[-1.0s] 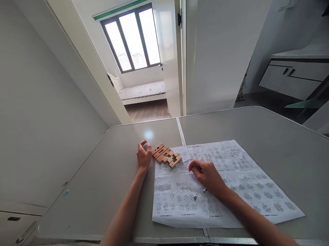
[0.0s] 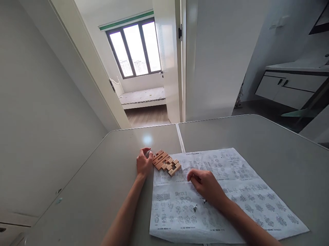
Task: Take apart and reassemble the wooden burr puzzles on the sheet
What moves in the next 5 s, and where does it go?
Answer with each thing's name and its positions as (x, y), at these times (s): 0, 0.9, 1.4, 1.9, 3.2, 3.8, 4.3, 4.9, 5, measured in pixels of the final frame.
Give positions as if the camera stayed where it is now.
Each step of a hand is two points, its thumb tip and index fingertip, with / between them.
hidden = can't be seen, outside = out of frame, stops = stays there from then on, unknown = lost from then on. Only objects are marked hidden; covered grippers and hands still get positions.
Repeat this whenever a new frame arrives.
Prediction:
left hand: (151, 152)/(150, 149) (152, 152)/(150, 150) (153, 152)/(151, 151) (153, 152)/(152, 150) (161, 159)/(157, 153) (161, 153)/(158, 149) (162, 153)/(159, 148) (161, 160)/(156, 156) (162, 159)/(155, 155)
right hand: (193, 178)/(189, 184) (192, 178)/(188, 184) (192, 178)/(189, 184) (192, 177)/(189, 184) (192, 178)/(188, 184) (190, 178)/(186, 184) (190, 179)/(186, 184) (187, 165)/(185, 171) (188, 165)/(185, 170)

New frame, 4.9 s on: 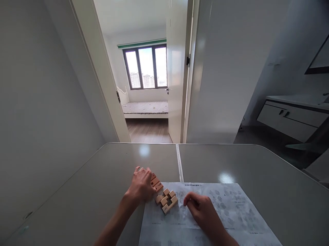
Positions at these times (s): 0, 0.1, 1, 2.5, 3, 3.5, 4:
flat slotted wooden piece marked 2: (155, 182) (155, 181) (156, 178) (183, 188) (193, 189) (193, 194) (192, 197)
flat wooden piece with side notch: (158, 187) (159, 186) (161, 179) (187, 191) (200, 188) (201, 189) (199, 191)
left hand: (157, 189)/(152, 183) (158, 188)/(152, 182) (154, 185)/(152, 179) (186, 192)/(184, 188) (188, 182)/(184, 176) (155, 182)/(146, 185) (155, 170)/(149, 177)
right hand: (187, 202)/(184, 209) (188, 201)/(185, 209) (190, 203)/(186, 210) (193, 189)/(187, 190) (202, 178)/(199, 189) (197, 182)/(197, 192) (196, 184)/(193, 191)

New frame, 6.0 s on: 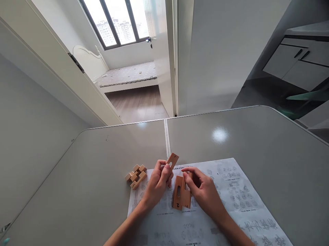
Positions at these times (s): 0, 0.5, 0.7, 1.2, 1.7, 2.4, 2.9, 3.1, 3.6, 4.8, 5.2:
flat wooden piece with cross-shaped notch: (170, 165) (167, 159) (169, 159) (171, 156) (177, 162) (178, 163) (179, 163) (179, 163) hidden (181, 169) (181, 169)
flat slotted wooden piece marked 2: (178, 193) (178, 193) (178, 193) (178, 193) (178, 193) (178, 193) (180, 195) (181, 196) (182, 201) (169, 181) (166, 181)
flat wooden piece with side notch: (187, 195) (183, 166) (184, 165) (184, 163) (187, 167) (187, 167) (187, 168) (187, 168) (187, 168) (188, 161) (180, 177)
left hand: (170, 164)/(170, 170) (168, 163)/(169, 162) (168, 163)/(168, 160) (169, 164)/(171, 157) (173, 167)/(175, 169) (172, 168)/(175, 167) (183, 183)/(180, 179) (184, 185)/(179, 184) (187, 194)/(183, 186) (168, 164)/(176, 170) (163, 164)/(175, 174)
right hand: (183, 173)/(181, 176) (194, 165)/(193, 167) (194, 165)/(193, 166) (195, 163)/(190, 160) (197, 161)/(193, 163) (197, 162)/(192, 164) (196, 162)/(193, 164) (196, 162)/(193, 164) (197, 162)/(194, 163) (199, 163)/(196, 161) (189, 170)/(188, 176)

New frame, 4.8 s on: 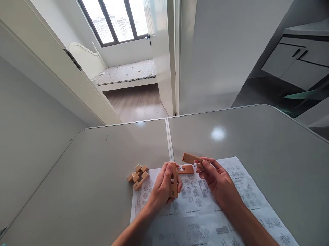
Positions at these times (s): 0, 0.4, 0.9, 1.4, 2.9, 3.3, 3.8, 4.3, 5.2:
flat wooden piece with side notch: (192, 160) (184, 177) (182, 177) (181, 177) (180, 181) (180, 181) (179, 181) stops
left hand: (172, 163)/(179, 169) (167, 163)/(179, 174) (167, 163)/(180, 172) (167, 163)/(181, 170) (168, 164)/(182, 176) stops
right hand: (203, 162)/(200, 160) (194, 170)/(193, 176) (190, 172)/(192, 176) (189, 172)/(192, 178) (186, 177)/(190, 183) (186, 178)/(191, 185) (185, 178)/(191, 186) (184, 179)/(187, 186) (184, 178)/(188, 188)

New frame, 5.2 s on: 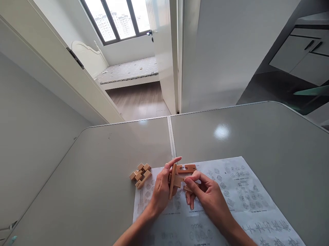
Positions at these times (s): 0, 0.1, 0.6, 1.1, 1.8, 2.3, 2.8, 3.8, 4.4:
flat wooden piece with cross-shaped notch: (186, 169) (186, 169) (186, 169) (186, 169) (186, 169) (189, 172) (186, 169) (187, 172) (196, 164)
flat slotted wooden piece marked 2: (173, 181) (173, 181) (175, 183) (176, 186) (167, 178) (175, 185) (175, 185) (175, 174) (185, 170)
flat wooden piece with side notch: (179, 182) (179, 182) (173, 181) (173, 183) (173, 180) (180, 187) (179, 185) (178, 175) (180, 171)
left hand: (168, 164)/(180, 158) (169, 164)/(180, 158) (165, 164)/(183, 163) (168, 167)/(187, 168) (163, 161)/(175, 169) (169, 166)/(179, 173) (164, 166)/(178, 173) (166, 162)/(178, 165) (171, 164)/(184, 163)
right hand: (186, 178)/(190, 188) (187, 177)/(191, 188) (184, 179)/(186, 190) (181, 180)/(182, 187) (191, 174)/(189, 168) (188, 177)/(184, 169) (191, 173)/(189, 174) (195, 170)/(189, 173) (200, 165)/(196, 166)

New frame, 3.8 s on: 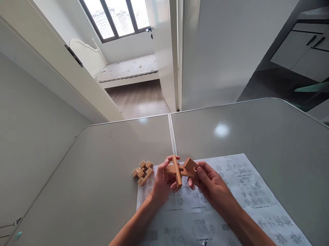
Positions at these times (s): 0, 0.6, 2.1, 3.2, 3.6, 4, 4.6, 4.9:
flat wooden piece with cross-shaped notch: (191, 167) (199, 160) (198, 159) (199, 159) (198, 160) (199, 159) (198, 161) (202, 160)
flat slotted wooden piece marked 2: (177, 171) (187, 166) (186, 168) (187, 169) (188, 169) (189, 168) (186, 168) (185, 167)
left hand: (168, 159)/(180, 162) (174, 161)/(186, 160) (178, 167)/(185, 158) (179, 169)/(186, 160) (180, 168)/(188, 160) (185, 176)/(187, 159) (185, 170)/(188, 167) (184, 169)/(186, 167)
right hand: (198, 166)/(192, 169) (203, 161)/(198, 163) (203, 161)/(199, 164) (203, 161)/(199, 164) (203, 161)/(200, 163) (204, 161)/(200, 163) (203, 162)/(198, 166) (205, 161)/(203, 166)

